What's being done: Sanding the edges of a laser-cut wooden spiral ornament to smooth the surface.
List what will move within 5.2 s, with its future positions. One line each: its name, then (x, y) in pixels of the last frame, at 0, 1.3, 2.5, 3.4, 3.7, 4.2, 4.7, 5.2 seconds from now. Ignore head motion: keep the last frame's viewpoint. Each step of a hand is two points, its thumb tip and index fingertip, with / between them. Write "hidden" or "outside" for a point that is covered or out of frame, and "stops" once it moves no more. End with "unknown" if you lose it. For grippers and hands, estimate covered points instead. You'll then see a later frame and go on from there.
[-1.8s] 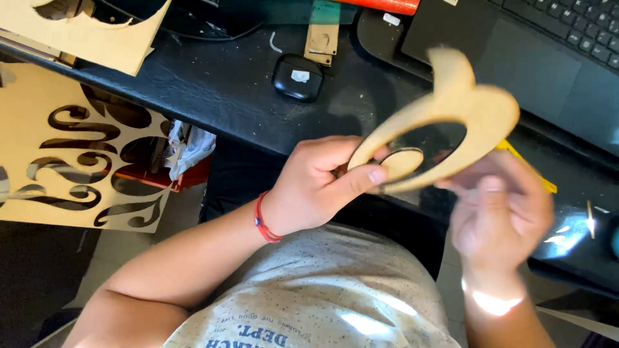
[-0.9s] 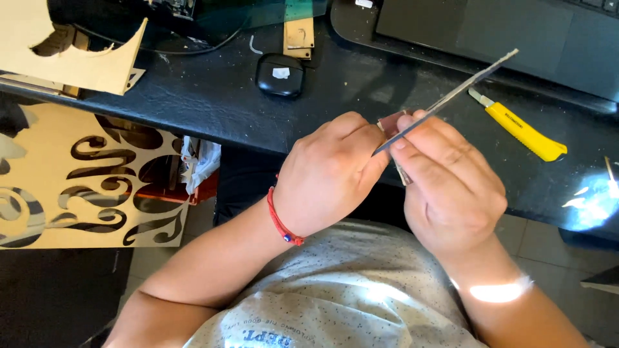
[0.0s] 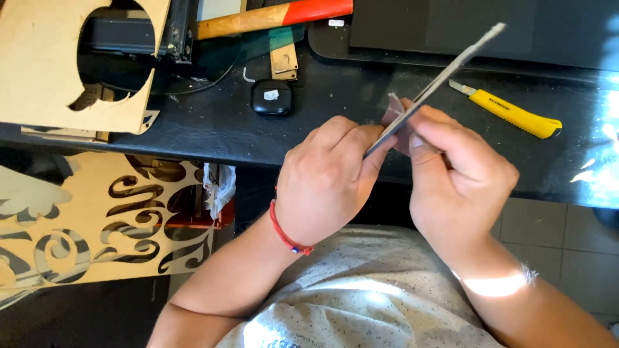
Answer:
wooden spiral Q ornament: (430, 90) (418, 112) (409, 81) (440, 79) (442, 80) (441, 86) (451, 95) (407, 126)
folded reddish-brown sandpaper: (397, 121) (395, 138) (392, 127) (411, 101) (426, 115) (413, 118) (442, 122) (427, 133)
left hand: (388, 144)/(379, 131) (376, 143)/(363, 137) (372, 131)/(346, 154) (383, 129)/(383, 118) (391, 120)/(390, 122) (386, 125)/(394, 112) (396, 136)/(388, 132) (404, 154)/(389, 137)
right hand: (416, 132)/(408, 122) (418, 143)/(393, 125) (423, 120)/(396, 100) (435, 114)/(429, 88) (423, 121)/(419, 90) (403, 129)/(408, 140) (438, 121)/(436, 119) (403, 129)/(417, 143)

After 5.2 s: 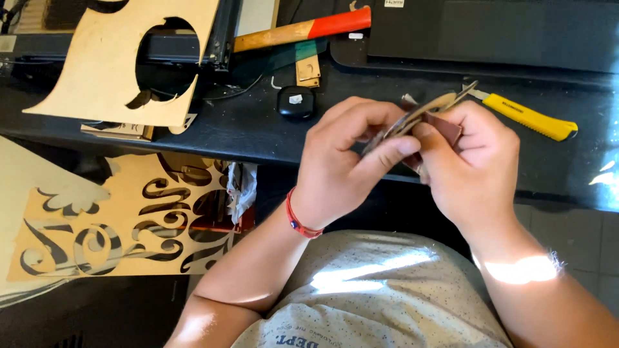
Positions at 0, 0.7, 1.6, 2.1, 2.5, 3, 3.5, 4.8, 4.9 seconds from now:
wooden spiral Q ornament: (416, 116) (384, 111) (389, 126) (373, 136) (364, 137) (369, 146) (368, 149) (401, 190) (403, 186)
folded reddish-brown sandpaper: (437, 129) (403, 136) (416, 130) (479, 109) (423, 114) (412, 113) (414, 133) (420, 164) (425, 160)
left hand: (413, 141)/(400, 128) (383, 120)/(371, 94) (376, 119)/(373, 116) (357, 121)/(359, 119) (352, 125)/(353, 121) (352, 131)/(364, 118) (355, 138)/(363, 133) (390, 169)/(399, 172) (390, 168)/(400, 173)
right hand: (415, 126)/(428, 137) (409, 128)/(407, 121) (419, 128)/(415, 128) (508, 111)/(511, 97) (444, 115)/(438, 119) (430, 120)/(426, 108) (401, 178)/(405, 145) (409, 159)/(405, 158) (412, 156)/(412, 157)

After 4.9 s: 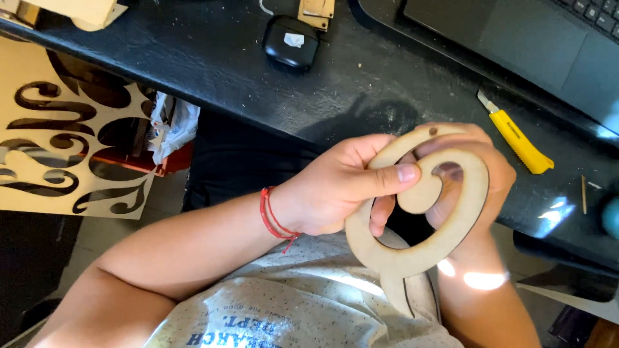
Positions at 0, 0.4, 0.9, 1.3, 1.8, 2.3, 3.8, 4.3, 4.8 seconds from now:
wooden spiral Q ornament: (418, 198) (405, 190) (400, 185) (402, 206) (364, 230) (363, 231) (374, 243) (372, 242) (366, 246)
folded reddish-brown sandpaper: (445, 172) (433, 162) (481, 183) (470, 199) (424, 251) (409, 245) (407, 255) (418, 257) (456, 252)
left hand: (413, 175)/(413, 180) (409, 172)/(397, 174) (399, 183)/(386, 180) (402, 200)/(384, 198) (366, 226)/(359, 238) (364, 227)/(360, 238) (368, 240)/(343, 246) (367, 241)/(331, 241) (361, 242)/(329, 249)
right hand: (435, 166)/(425, 163) (420, 165)/(417, 157) (464, 175)/(465, 169) (439, 205)/(443, 187) (416, 247)/(412, 225) (402, 241)/(401, 228) (390, 256)/(384, 234) (393, 253)/(395, 235) (445, 279)/(455, 240)

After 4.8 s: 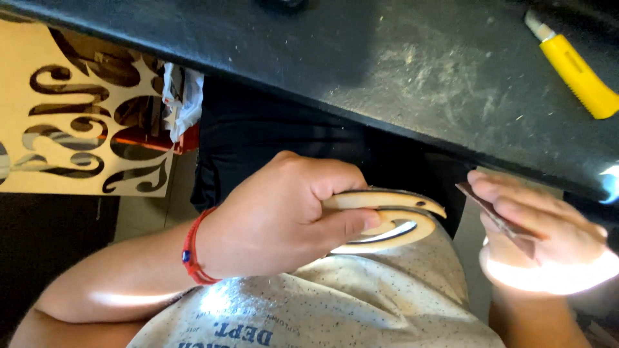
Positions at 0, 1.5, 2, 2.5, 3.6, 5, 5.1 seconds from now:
wooden spiral Q ornament: (385, 220) (358, 176) (536, 129) hidden (563, 146) (54, 242) (47, 252)
folded reddish-brown sandpaper: (498, 220) (465, 62) (494, 76) stops
left hand: (378, 216)/(340, 225) (351, 163)/(362, 149) (312, 237)/(345, 189) (323, 118)/(330, 87) (404, 134)/(415, 65) outside/(134, 295) outside/(126, 302)
right hand: (483, 250)/(498, 208) (485, 66)/(482, 41) (406, 121)/(405, 123) (607, 303)/(584, 272) (495, 236)/(498, 248) (230, 341)/(259, 332) (227, 347)/(243, 328)

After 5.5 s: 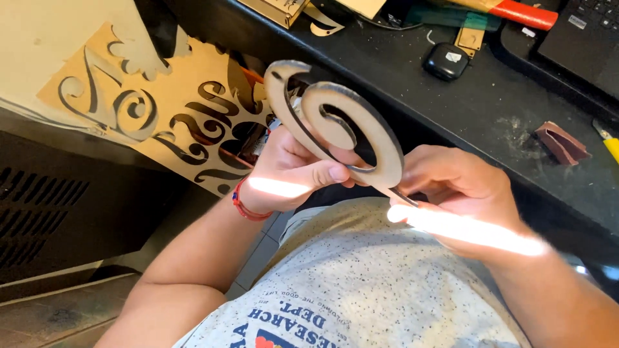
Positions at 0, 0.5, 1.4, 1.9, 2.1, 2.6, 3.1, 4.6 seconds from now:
wooden spiral Q ornament: (335, 128) (324, 140) (330, 115) (420, 215) (430, 243) (436, 246) (425, 250) (418, 278)
folded reddish-brown sandpaper: (562, 143) (562, 143) (543, 136) (481, 156) (475, 169) (486, 169) (516, 180) (471, 197)
left hand: (345, 175)/(359, 166) (335, 177)/(346, 164) (351, 160)/(354, 152) (416, 179)/(430, 174) (421, 204)/(438, 192) (432, 208)/(446, 196) (424, 198)/(439, 196) (407, 234)/(423, 230)
right hand: (399, 223)/(410, 202) (390, 215)/(405, 207) (534, 137)/(531, 128) (469, 174)/(477, 173) (464, 196)/(468, 197) (473, 205)/(476, 204) (502, 208)/(520, 208) (461, 247)/(458, 224)

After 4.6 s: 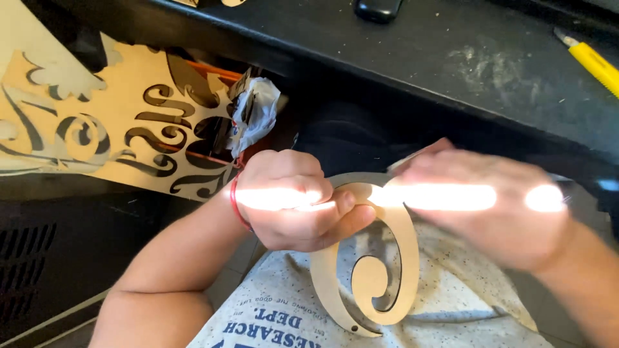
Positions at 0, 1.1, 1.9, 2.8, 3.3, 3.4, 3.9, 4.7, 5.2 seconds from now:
wooden spiral Q ornament: (368, 266) (341, 273) (326, 98) (339, 90) (330, 78) (337, 88) (335, 89) (361, 90) (307, 78)
folded reddish-brown sandpaper: (421, 157) (462, 154) (429, 153) (424, 133) (438, 143) (411, 165) (424, 152) (413, 161) (438, 153)
left hand: (352, 218)/(364, 212) (338, 212)/(297, 210) (362, 154)/(362, 139) (369, 145)/(366, 132) (358, 129)/(357, 126) (358, 132)/(357, 127) (364, 144)/(361, 135) (376, 145)/(372, 143) (334, 132)/(335, 125)
right hand: (420, 215)/(409, 192) (486, 176)/(479, 169) (446, 159)/(436, 122) (441, 136)/(413, 119) (457, 143)/(433, 139) (456, 152)/(434, 153) (439, 154)/(443, 132) (419, 166)/(427, 157) (452, 157)/(440, 116)

